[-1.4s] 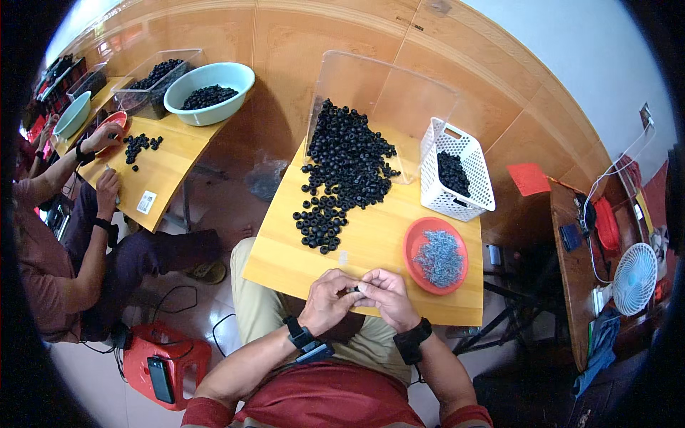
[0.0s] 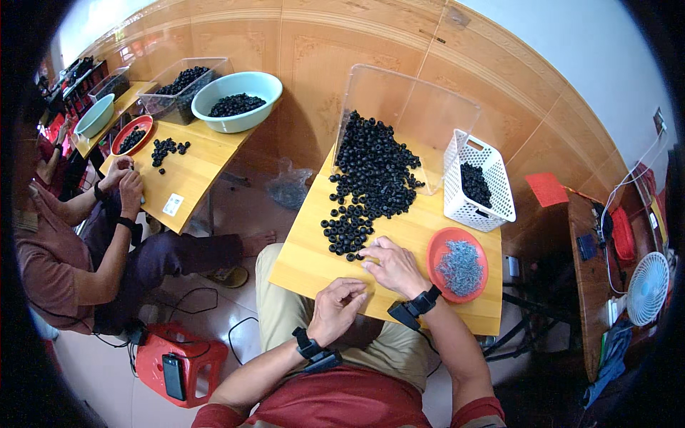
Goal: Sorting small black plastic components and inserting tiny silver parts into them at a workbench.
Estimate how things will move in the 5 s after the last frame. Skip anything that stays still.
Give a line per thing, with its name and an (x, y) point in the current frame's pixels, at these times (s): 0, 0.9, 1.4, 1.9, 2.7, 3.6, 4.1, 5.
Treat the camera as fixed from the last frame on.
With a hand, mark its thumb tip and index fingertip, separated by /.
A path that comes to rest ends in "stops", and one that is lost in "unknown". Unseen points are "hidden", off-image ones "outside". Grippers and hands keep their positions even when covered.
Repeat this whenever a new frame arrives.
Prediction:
black plastic wheel: (360, 256) (372, 292) hidden hidden hidden hidden hidden (396, 294)
left hand: (364, 296)/(363, 289) (373, 296)/(373, 286) (376, 298)/(377, 292) (377, 297)/(377, 291) (378, 298)/(381, 293) (389, 300)/(391, 295) (387, 299)/(390, 292) (399, 301)/(398, 290)
right hand: (365, 265)/(362, 252) (376, 301)/(380, 292) (440, 270)/(434, 262) (439, 267)/(436, 263) (442, 270)/(446, 266) (441, 260)/(440, 259) (438, 264)/(437, 258) (431, 281)/(430, 278)

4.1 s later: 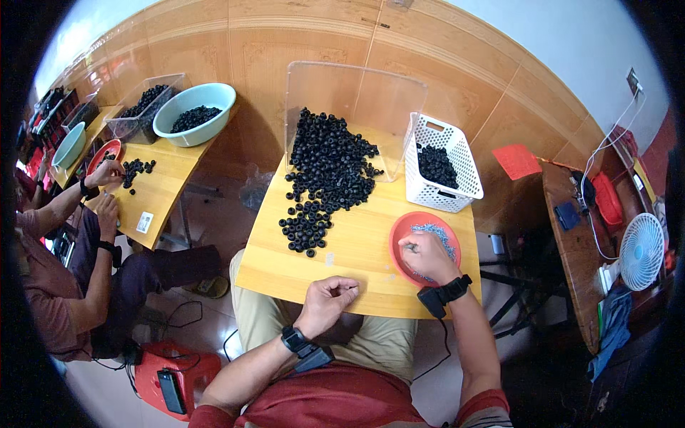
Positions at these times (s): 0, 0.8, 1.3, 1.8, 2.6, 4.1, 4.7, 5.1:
black plastic wheel: hidden (363, 285) (370, 289) (366, 289) (357, 289) (340, 284) stops
tiny silver pins: (410, 247) (403, 267) (380, 288) (376, 287) (365, 286) hidden hidden hidden
black plastic wheel: hidden hidden hidden hidden hidden hidden (337, 224) (336, 239)
left hand: (355, 291)/(357, 285) (367, 292)/(365, 282) (371, 294)/(369, 280) (367, 295)/(365, 281) (357, 295)/(359, 285) (342, 288)/(338, 282) stops
right hand: (406, 251)/(403, 245) (398, 269)/(397, 266) (378, 290)/(376, 287) (376, 289)/(373, 286) (369, 287)/(368, 284) (342, 217)/(337, 202) (344, 229)/(346, 220) (348, 224)/(346, 210)

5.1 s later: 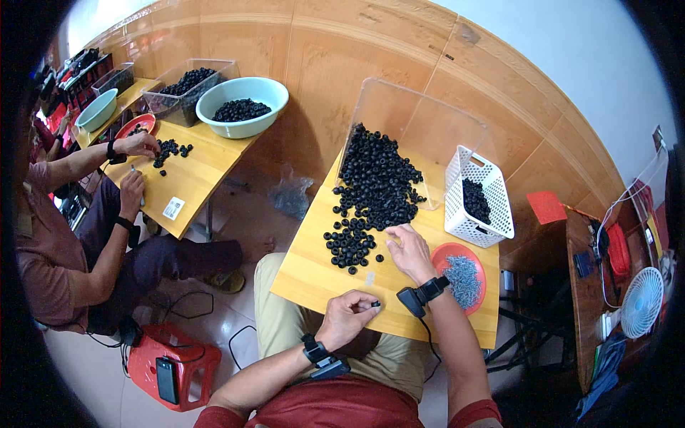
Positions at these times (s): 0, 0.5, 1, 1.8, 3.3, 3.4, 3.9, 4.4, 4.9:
small black plastic insert: hidden (388, 235) (389, 240) (388, 252) (393, 280) (392, 281) (396, 294) hidden hidden
right hand: (387, 245)/(387, 231) (391, 242)/(393, 231) (387, 244)/(389, 236) (386, 257)/(396, 250) (392, 284)/(388, 277) (392, 287)/(387, 281) (399, 296)/(395, 292) (389, 311)/(385, 309) (391, 310)/(382, 309)

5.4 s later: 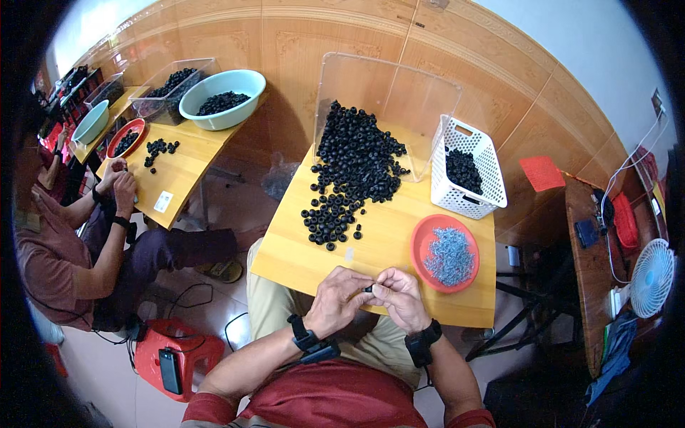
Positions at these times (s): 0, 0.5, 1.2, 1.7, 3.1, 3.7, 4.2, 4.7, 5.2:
black plastic wheel: (368, 289) (396, 260) hidden hidden hidden hidden hidden hidden hidden
left hand: (369, 295)/(371, 282) (372, 294)/(368, 273) (363, 305)/(363, 286) (290, 299)/(286, 292) (269, 318)/(271, 321) (262, 333)/(262, 335) (243, 301)/(244, 302) (253, 279)/(253, 266) (302, 258)/(298, 242)
right hand: (378, 286)/(376, 282) (397, 263)/(398, 259) (409, 238)/(411, 232) (408, 329)/(405, 324) (402, 344)/(401, 341) (403, 349)/(399, 348) (409, 366)/(408, 363) (449, 340)/(448, 337) (436, 329)/(436, 322)

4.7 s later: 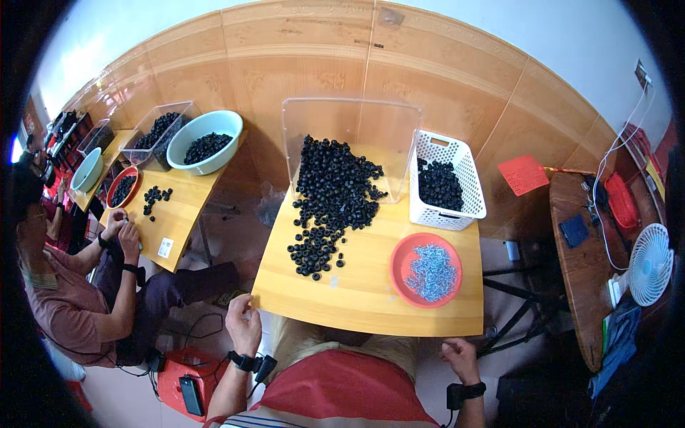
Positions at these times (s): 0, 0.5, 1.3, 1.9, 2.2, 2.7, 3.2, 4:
left hand: (253, 310)/(251, 299) (292, 289)/(287, 275) (342, 266)/(342, 264) (348, 302)/(351, 294) (347, 306)/(346, 298) stops
right hand: (443, 347)/(443, 344) (425, 340)/(425, 334) (398, 340)/(399, 333) (412, 288)/(412, 280) (413, 279)/(408, 272) (411, 278)/(407, 274) (413, 282)/(411, 276) (412, 275)/(410, 273)

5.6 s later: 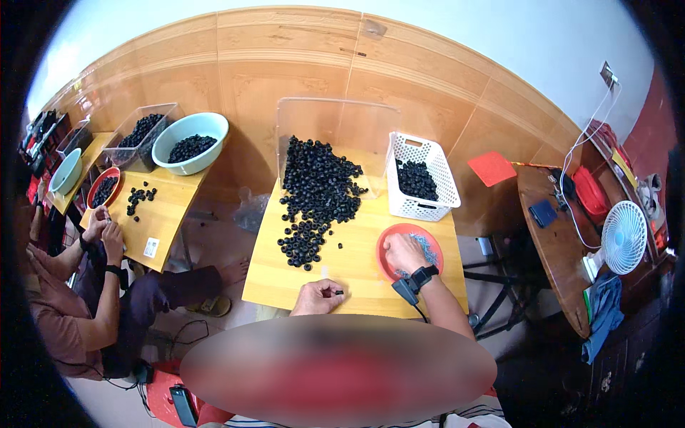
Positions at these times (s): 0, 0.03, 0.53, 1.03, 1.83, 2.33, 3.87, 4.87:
tiny silver pins: hidden hidden (387, 255) (351, 278) (345, 290) hidden hidden hidden
right hand: (392, 251)/(390, 250) (392, 251)/(390, 250) (385, 260)/(383, 255) (353, 281)/(347, 277) (345, 292)/(342, 290) (356, 287)/(359, 273) (349, 258)/(352, 253) (343, 287)/(339, 284)

